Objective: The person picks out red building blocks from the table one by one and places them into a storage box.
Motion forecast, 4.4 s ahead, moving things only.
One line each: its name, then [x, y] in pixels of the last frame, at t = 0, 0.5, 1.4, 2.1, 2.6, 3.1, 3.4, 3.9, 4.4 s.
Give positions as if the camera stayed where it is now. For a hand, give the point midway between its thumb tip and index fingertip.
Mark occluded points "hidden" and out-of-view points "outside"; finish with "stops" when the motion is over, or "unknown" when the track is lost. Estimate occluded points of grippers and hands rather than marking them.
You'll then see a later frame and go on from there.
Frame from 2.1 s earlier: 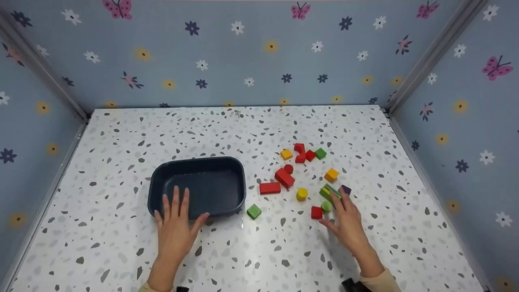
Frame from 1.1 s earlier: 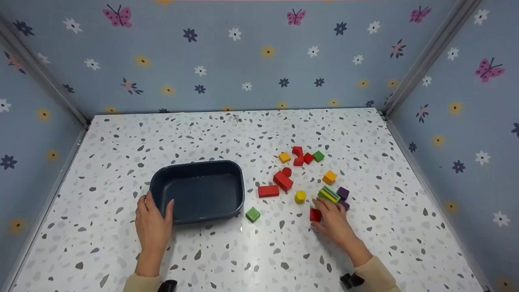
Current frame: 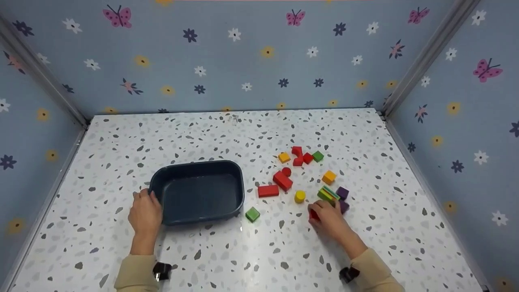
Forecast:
red cube block: [313, 214] [312, 213] [295, 209] [266, 202] [247, 198] [233, 195] [227, 196] [223, 201] [221, 204]
right hand: [302, 210] [302, 210] [284, 204] [255, 199] [236, 195] [222, 191] [217, 192] [216, 199] [216, 202]

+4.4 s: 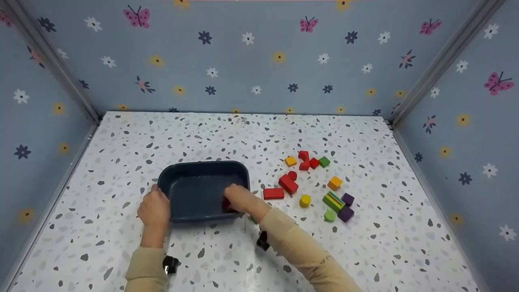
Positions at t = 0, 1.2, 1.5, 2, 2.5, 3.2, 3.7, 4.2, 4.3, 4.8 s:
right hand: [222, 202] [218, 193] [221, 186] [240, 175] [259, 175] [279, 176] [282, 178] stops

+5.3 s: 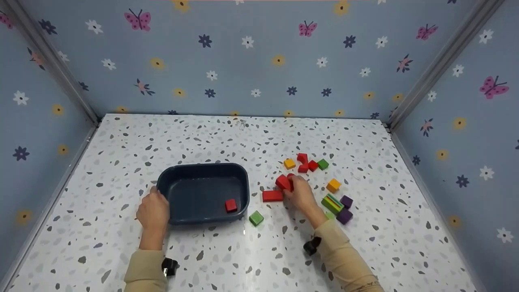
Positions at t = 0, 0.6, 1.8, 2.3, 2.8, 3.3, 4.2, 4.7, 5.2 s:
thick red rectangular block: [284, 183] [274, 178] [239, 178] [232, 181] [227, 183] [224, 183] stops
right hand: [280, 181] [271, 177] [236, 176] [229, 178] [226, 179] stops

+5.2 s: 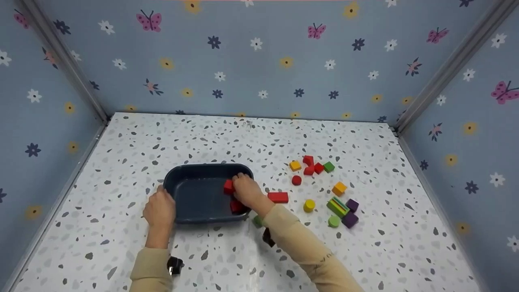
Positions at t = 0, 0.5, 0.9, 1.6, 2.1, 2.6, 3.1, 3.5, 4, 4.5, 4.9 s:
right hand: [231, 182] [231, 176] [236, 176] [253, 180] [265, 186] [268, 192] [270, 193] [271, 192] [270, 193] [266, 192] [263, 193]

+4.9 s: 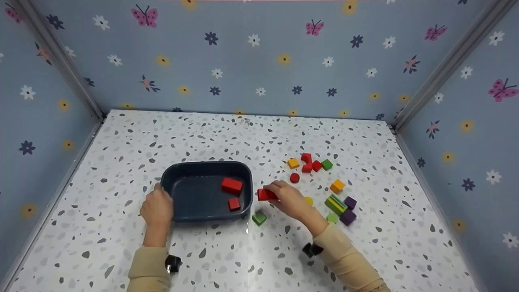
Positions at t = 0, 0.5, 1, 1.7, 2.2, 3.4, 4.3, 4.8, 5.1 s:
flat red rectangular block: [267, 195] [255, 194] [242, 195] [224, 202] [219, 205] stops
right hand: [261, 191] [250, 191] [237, 191] [221, 197] [215, 199] [209, 201] [210, 201] [211, 196] [218, 188]

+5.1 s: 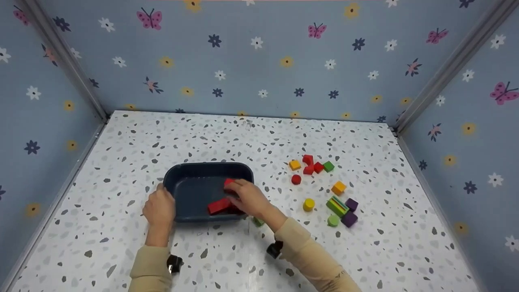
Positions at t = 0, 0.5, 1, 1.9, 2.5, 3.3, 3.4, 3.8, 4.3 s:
right hand: [220, 189] [240, 181] [260, 182] [285, 180] [287, 175] [287, 176] [287, 175] [287, 176] [284, 179]

